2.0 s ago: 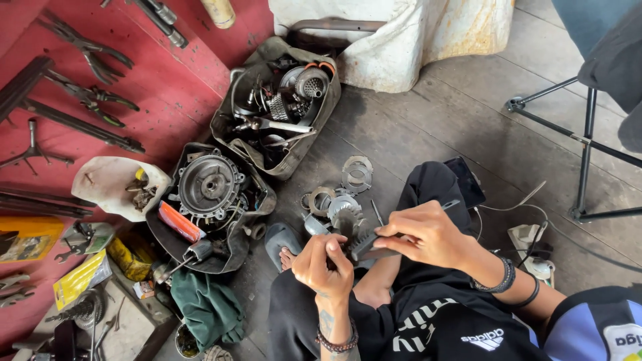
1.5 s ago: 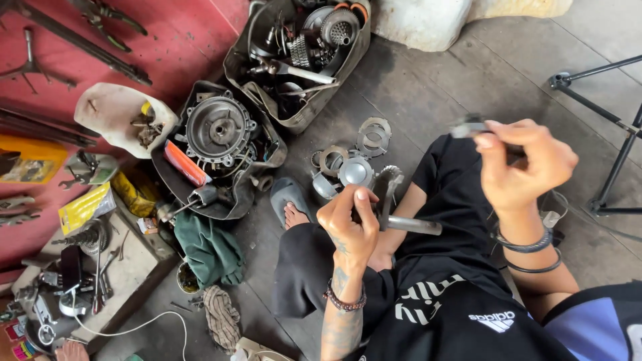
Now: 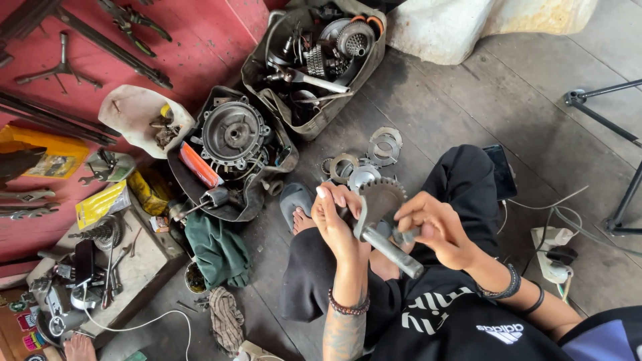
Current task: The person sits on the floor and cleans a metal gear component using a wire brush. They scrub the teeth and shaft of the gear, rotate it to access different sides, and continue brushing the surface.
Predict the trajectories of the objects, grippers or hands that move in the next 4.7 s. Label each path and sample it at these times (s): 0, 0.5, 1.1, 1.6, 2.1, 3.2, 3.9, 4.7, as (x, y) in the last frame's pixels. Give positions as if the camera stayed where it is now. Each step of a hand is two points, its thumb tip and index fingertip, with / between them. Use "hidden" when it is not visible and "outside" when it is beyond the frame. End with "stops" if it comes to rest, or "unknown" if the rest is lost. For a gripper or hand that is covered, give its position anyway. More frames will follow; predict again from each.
metal sector gear with shaft: (377, 219) (366, 211) (389, 220) (389, 203) (361, 207) (374, 227) (421, 240) (431, 251)
black-handled wire brush: (413, 233) (419, 206) (456, 198) (452, 215) (418, 212) (438, 192) (465, 192) (465, 216)
left hand: (318, 186)/(340, 209) (311, 183)/(329, 203) (370, 175)/(383, 174) (372, 184)/(380, 183) (353, 197)/(351, 210) (361, 203)/(361, 217) (412, 219)/(409, 233) (429, 233)/(420, 233)
right hand: (421, 232)/(393, 216) (415, 196)/(414, 190) (415, 209)/(420, 207) (416, 227)/(418, 188) (417, 205)/(411, 208) (434, 188)/(429, 193) (463, 181)/(454, 196) (450, 247)/(446, 217)

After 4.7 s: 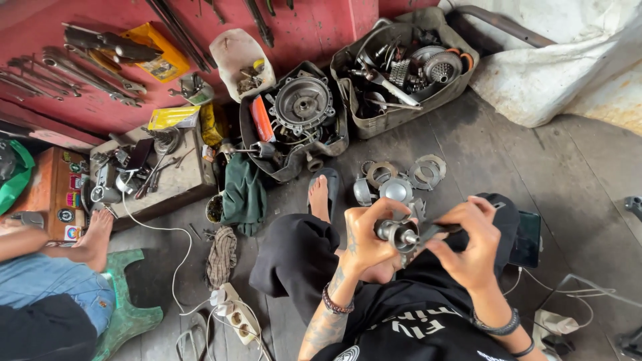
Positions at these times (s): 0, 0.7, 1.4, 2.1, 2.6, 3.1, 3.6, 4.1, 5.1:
metal sector gear with shaft: (407, 235) (417, 234) (361, 184) (375, 183) (386, 162) (382, 180) (391, 184) (383, 186) (374, 177)
black-handled wire brush: (453, 225) (474, 210) (433, 173) (438, 180) (427, 183) (410, 199) (419, 203) (413, 212) (403, 205)
left hand: (413, 219)/(405, 215) (417, 228)/(417, 213) (373, 166)/(363, 167) (385, 168)/(371, 168) (400, 158)/(367, 136) (395, 181)/(367, 144) (416, 185)/(378, 144) (409, 182)/(383, 171) (398, 186)/(373, 155)
right hand: (426, 242)/(437, 222) (419, 248)/(442, 223) (384, 196)/(408, 178) (391, 188)/(418, 181) (417, 180)/(421, 181) (409, 198)/(403, 198) (411, 194)/(412, 199) (401, 208)/(402, 205) (387, 206)/(389, 196)

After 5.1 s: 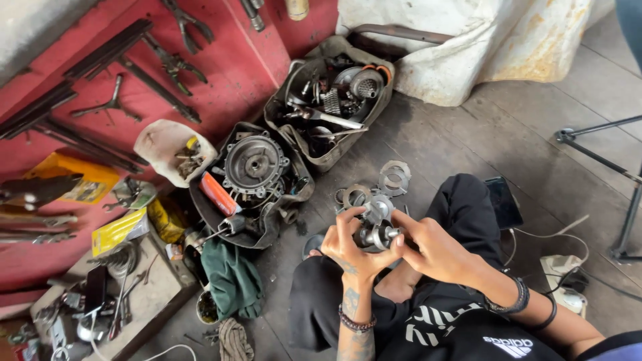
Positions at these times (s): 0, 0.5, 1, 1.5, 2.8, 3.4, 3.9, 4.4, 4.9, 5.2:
metal sector gear with shaft: (375, 231) (361, 233) (361, 242) (368, 243) (361, 236) (372, 240) (389, 236) (416, 231) stops
black-handled wire brush: (409, 239) (401, 248) (403, 241) (398, 233) (409, 235) (412, 221) (438, 211) (465, 211) (464, 213) (485, 199)
left hand: (402, 230)/(363, 209) (383, 228)/(354, 226) (382, 237)/(353, 233) (388, 252)/(354, 242) (363, 251)/(345, 235) (378, 250)/(354, 234) (391, 244)/(375, 228) (425, 245)/(403, 221) (418, 246)/(402, 223) (426, 252)/(401, 225)
right hand: (396, 246)/(392, 236) (389, 248)/(393, 247) (391, 248)/(393, 243) (392, 242)/(396, 232) (402, 239)/(405, 235) (405, 226)/(406, 223) (424, 217)/(428, 209) (446, 211)/(456, 213) (437, 228)/(455, 224) (449, 211)/(471, 207)

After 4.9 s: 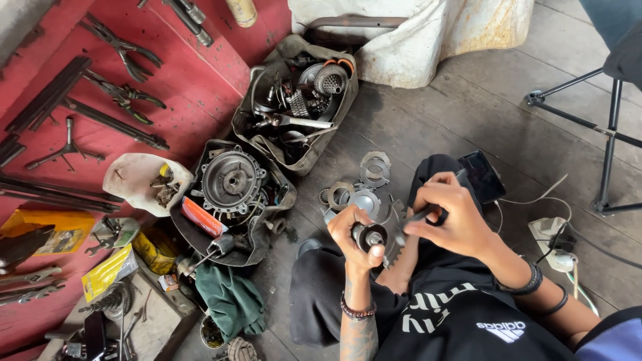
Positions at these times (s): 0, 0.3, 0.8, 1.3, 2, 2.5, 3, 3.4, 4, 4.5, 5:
metal sector gear with shaft: (383, 237) (382, 238) (386, 238) (380, 240) (394, 233) (403, 246) (390, 237) (394, 239) (381, 236) (376, 199) (372, 207)
black-handled wire brush: (427, 209) (446, 190) (433, 204) (446, 204) (462, 203) (464, 197) (465, 200) (448, 212) (458, 211) (431, 203) (445, 185)
left hand: (385, 250)/(371, 227) (393, 255)/(370, 229) (397, 262)/(375, 233) (375, 253)/(372, 230) (400, 239)/(379, 227) (404, 256)/(393, 222) (390, 243)/(379, 226) (403, 244)/(381, 229) (378, 239)/(367, 225) (392, 209)/(361, 194) (375, 224)/(365, 205)
right hand: (403, 228)/(422, 219) (414, 208)/(436, 200) (403, 233)/(425, 213) (414, 227)/(436, 211) (404, 237)/(437, 224) (403, 239)/(436, 222) (406, 246)/(439, 226) (399, 254)/(428, 229) (405, 245)/(438, 227) (427, 195)/(432, 196) (414, 213)/(438, 199)

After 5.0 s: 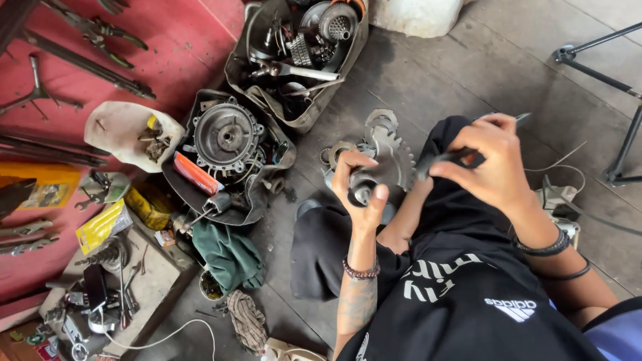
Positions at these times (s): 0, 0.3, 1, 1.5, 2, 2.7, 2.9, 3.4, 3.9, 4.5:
metal sector gear with shaft: (383, 172) (384, 181) (363, 202) (359, 202) (370, 196) (334, 207) (339, 199) (342, 194) (352, 195) (373, 182)
black-handled wire brush: (465, 150) (468, 149) (455, 147) (457, 146) (435, 170) (394, 161) (395, 145) (412, 158) (407, 159) (419, 138)
left hand: (387, 191)/(375, 169) (383, 196)/(381, 177) (350, 213)/(358, 197) (347, 208)/(357, 194) (362, 201)/(367, 189) (326, 218)/(329, 199) (335, 207)/(336, 194) (334, 202)/(337, 189) (353, 195)/(346, 187) (393, 186)/(361, 168)
right hand: (427, 180)/(456, 165) (427, 180)/(457, 164) (403, 180)/(433, 165) (403, 172)/(436, 162) (403, 203)/(423, 184) (370, 194)/(384, 171) (374, 175)/(393, 152) (380, 188)/(398, 172) (376, 189)/(393, 175) (395, 170)/(396, 167)

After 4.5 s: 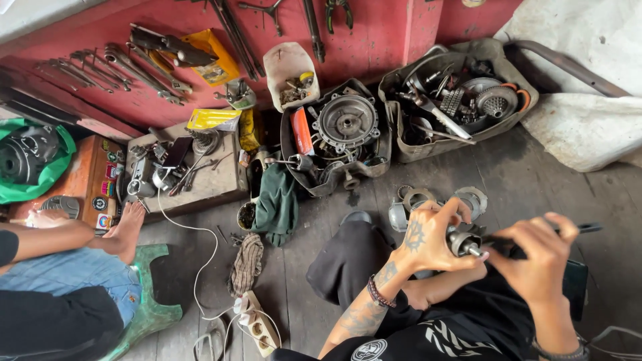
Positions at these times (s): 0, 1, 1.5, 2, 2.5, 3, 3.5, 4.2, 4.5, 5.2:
metal sector gear with shaft: (465, 241) (471, 245) (463, 243) (453, 233) (450, 233) (450, 230) (449, 242) (439, 243) (437, 239) (433, 238)
black-handled wire brush: (532, 239) (531, 243) (524, 253) (527, 253) (518, 260) (512, 260) (519, 256) (503, 256) (499, 253) (487, 259)
left hand: (481, 257)/(463, 222) (481, 262)/(468, 226) (476, 256)/(461, 227) (468, 240)/(451, 219) (467, 240)/(445, 222) (467, 241)/(443, 221) (473, 248)/(444, 233) (433, 235)/(425, 229) (425, 223)/(429, 224) (402, 209)/(430, 221)
right hand: (485, 247)/(489, 245) (477, 246)/(493, 247) (462, 255)/(486, 256) (468, 257)/(495, 257) (465, 259)/(492, 259) (467, 257)/(491, 258) (475, 249)/(496, 251) (473, 259)/(492, 254) (475, 259)/(489, 255) (481, 255)/(481, 256)

